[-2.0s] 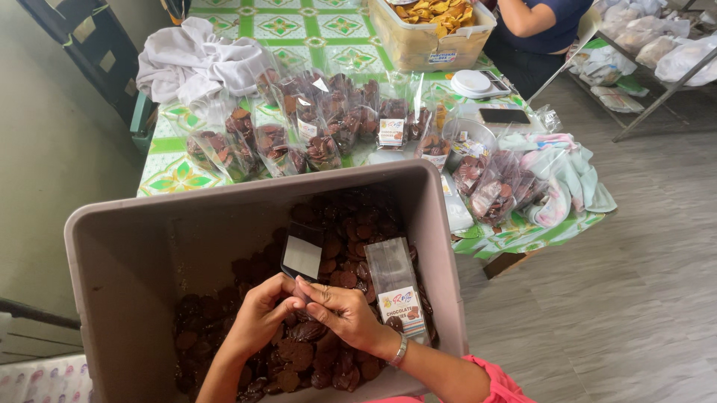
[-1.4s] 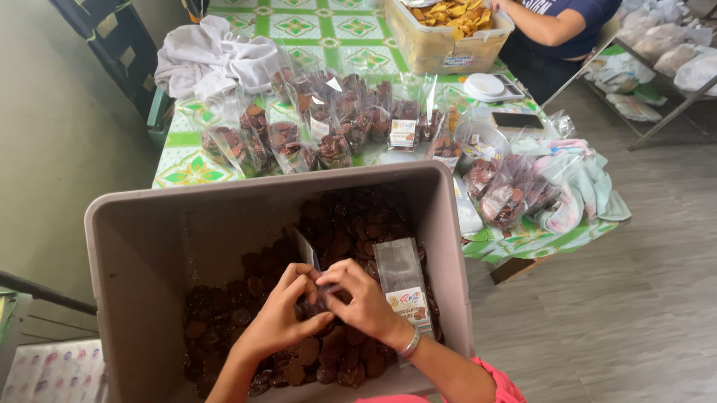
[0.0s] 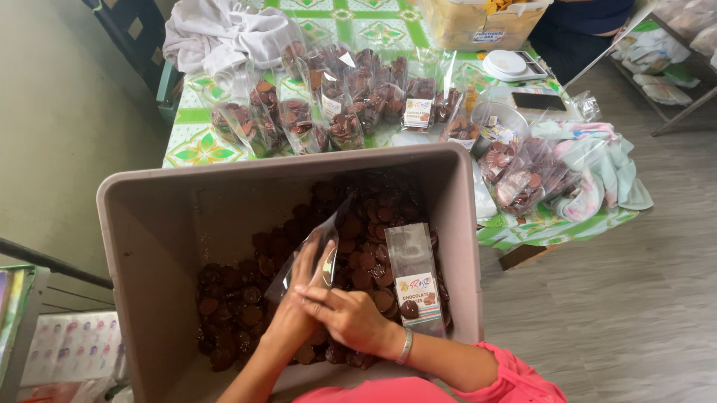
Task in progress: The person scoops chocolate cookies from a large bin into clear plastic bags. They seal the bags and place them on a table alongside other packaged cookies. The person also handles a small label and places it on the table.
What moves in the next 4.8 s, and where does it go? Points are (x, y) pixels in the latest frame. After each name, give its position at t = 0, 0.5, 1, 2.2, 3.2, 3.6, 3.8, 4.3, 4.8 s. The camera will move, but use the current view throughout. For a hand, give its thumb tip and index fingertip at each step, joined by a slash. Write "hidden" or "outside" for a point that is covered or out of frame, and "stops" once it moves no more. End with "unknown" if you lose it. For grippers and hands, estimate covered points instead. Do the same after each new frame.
clear plastic cookie bag: (310, 255) (308, 276) (309, 266) (337, 249) (352, 248) (328, 277) (331, 269) (330, 253) (338, 252)
handful of chocolate cookies: hidden hidden hidden hidden (273, 283) (305, 206) (305, 206) (331, 268) (339, 267)
left hand: (324, 285)/(331, 244) (335, 272)/(330, 242) (333, 292)/(340, 254) (351, 361)/(330, 290) (293, 300)/(289, 272) (328, 217)/(306, 185) (328, 214)/(308, 190) (330, 218)/(309, 194) (309, 265)/(293, 229)
right hand: (320, 313)/(298, 298) (306, 356)/(279, 352) (322, 330)/(295, 313) (374, 243)/(347, 213) (383, 235)/(357, 201) (332, 240)/(317, 222) (340, 241)/(321, 223) (340, 239)/(321, 206) (367, 240)/(344, 202)

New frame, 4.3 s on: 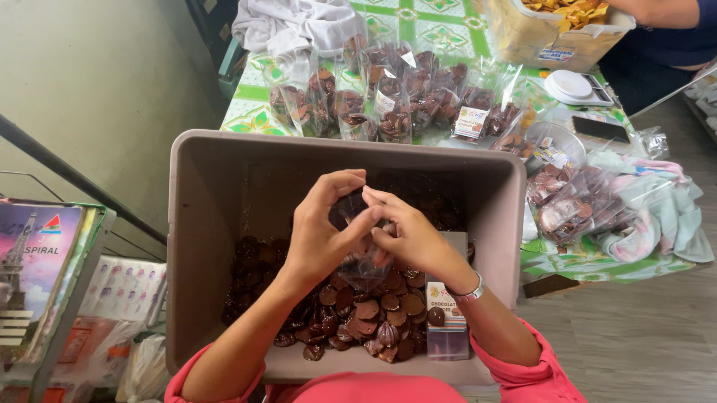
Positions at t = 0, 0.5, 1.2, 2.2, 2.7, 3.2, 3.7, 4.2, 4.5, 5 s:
clear plastic cookie bag: (362, 244) (374, 244) (372, 245) (363, 240) (360, 245) (370, 254) (373, 243) (382, 229) (393, 222) (390, 250)
handful of chocolate cookies: hidden hidden hidden (328, 289) (330, 198) (378, 207) (375, 230) (380, 230) (392, 226) (389, 254)
left hand: (374, 208)/(357, 180) (333, 254)/(323, 216) (344, 359)/(358, 284) (335, 307)/(339, 273) (355, 224)/(347, 174) (390, 218)/(388, 185) (385, 221)/(386, 201) (358, 226)/(362, 211) (334, 213)/(327, 199) (303, 226)/(297, 223)
right hand: (375, 232)/(361, 196) (403, 237)/(386, 195) (399, 241)/(384, 200) (390, 224)/(375, 203) (377, 239)/(370, 202) (386, 234)/(375, 203) (385, 232)/(379, 192) (415, 228)/(396, 184) (426, 222)/(411, 177) (424, 247)/(400, 201)

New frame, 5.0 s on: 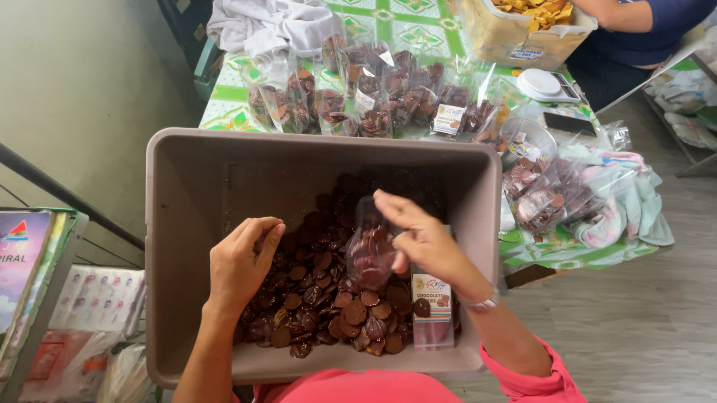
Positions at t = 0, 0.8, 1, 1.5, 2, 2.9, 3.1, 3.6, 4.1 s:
clear plastic cookie bag: (371, 246) (595, 176) (526, 154) (517, 144) (503, 126) stops
clear plastic cookie bag: (432, 293) (432, 293) (432, 293) (432, 293) (432, 293) (352, 213) (333, 231) (332, 237) (323, 235)
handful of chocolate cookies: (371, 252) (597, 179) (521, 163) hidden hidden hidden hidden hidden hidden
left hand: (282, 227)/(276, 224) (289, 234)/(285, 231) (291, 235)/(285, 232) (291, 237)/(286, 234) (296, 240)/(291, 235) (375, 266)/(364, 247) (365, 255)/(354, 252) (360, 266)/(355, 264) (341, 266)/(339, 268)
right hand: (405, 242)/(380, 198) (638, 100)/(648, 51) (580, 122)/(592, 89) (552, 134)/(578, 124) (423, 248)/(422, 221) (372, 259)/(372, 222) (357, 267)/(356, 233) (367, 268)/(361, 238) (353, 277)/(350, 245)

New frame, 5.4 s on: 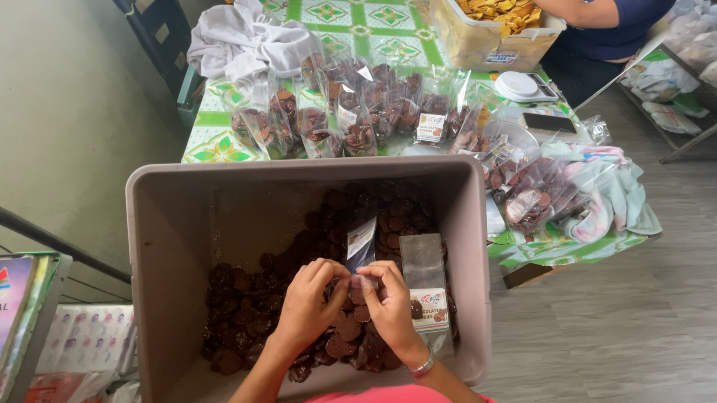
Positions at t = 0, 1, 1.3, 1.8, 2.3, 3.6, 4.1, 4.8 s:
clear plastic cookie bag: (361, 249) (363, 251) (358, 247) (345, 252) (344, 258) (353, 258) (320, 276) (319, 280)
left hand: (347, 286)/(344, 277) (343, 287)/(338, 281) (341, 280)/(334, 278) (322, 279)/(325, 280) (313, 268)/(326, 261) (351, 306)/(361, 283) (339, 288)/(341, 251) (337, 291)/(349, 250)
right hand: (362, 280)/(359, 271) (349, 288)/(352, 264) (352, 292)/(351, 270) (354, 295)/(343, 290) (356, 289)/(344, 269) (358, 296)/(347, 274) (316, 350)/(296, 344) (320, 354)/(296, 334)

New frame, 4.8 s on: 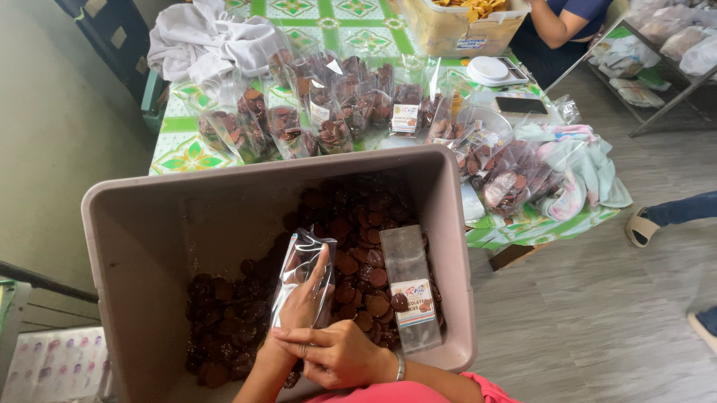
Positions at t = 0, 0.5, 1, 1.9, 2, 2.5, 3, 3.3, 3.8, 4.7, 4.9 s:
clear plastic cookie bag: (304, 281) (328, 266) (324, 273) stops
left hand: (324, 290)/(332, 247) (296, 336)/(304, 313) (252, 345)/(225, 319) (243, 315)/(218, 287) (242, 310)/(222, 278) (243, 301)/(219, 278) (249, 300)/(219, 285) (252, 298)/(223, 288) (255, 314)/(227, 300) (247, 378)/(234, 321) (248, 379)/(233, 319)
right hand: (310, 356)/(284, 339) (338, 306)/(323, 278) (341, 309)/(327, 278) (335, 311)/(320, 283) stops

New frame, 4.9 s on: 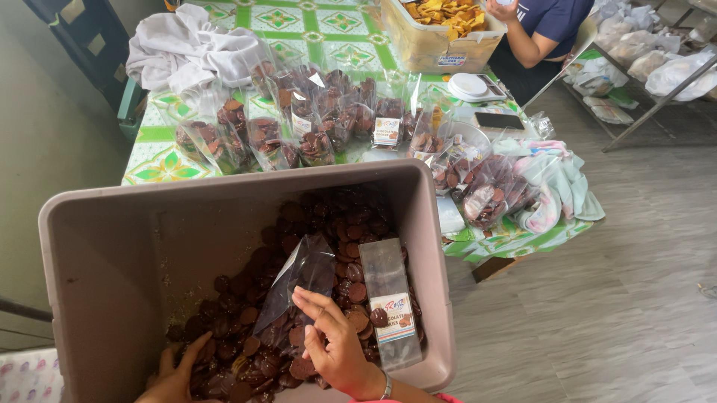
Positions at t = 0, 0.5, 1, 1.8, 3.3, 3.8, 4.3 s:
clear plastic cookie bag: (297, 285) (293, 288) (305, 264) (314, 282) (312, 249) (291, 279) (300, 256)
handful of chocolate cookies: hidden (206, 367) (218, 330) (293, 231) (321, 264) (286, 297) (307, 279)
left hand: (220, 401)/(206, 337) (218, 383)/(212, 342) (234, 341)/(235, 314) (302, 258)/(302, 241) outside/(294, 312) (274, 369)/(281, 309) (275, 365)/(282, 306)
right hand: (308, 328)/(294, 297) (308, 328)/(297, 293) (332, 264)/(310, 230) (310, 249)/(297, 233) (333, 234)/(315, 207) (326, 255)/(299, 228) (329, 238)/(306, 221)

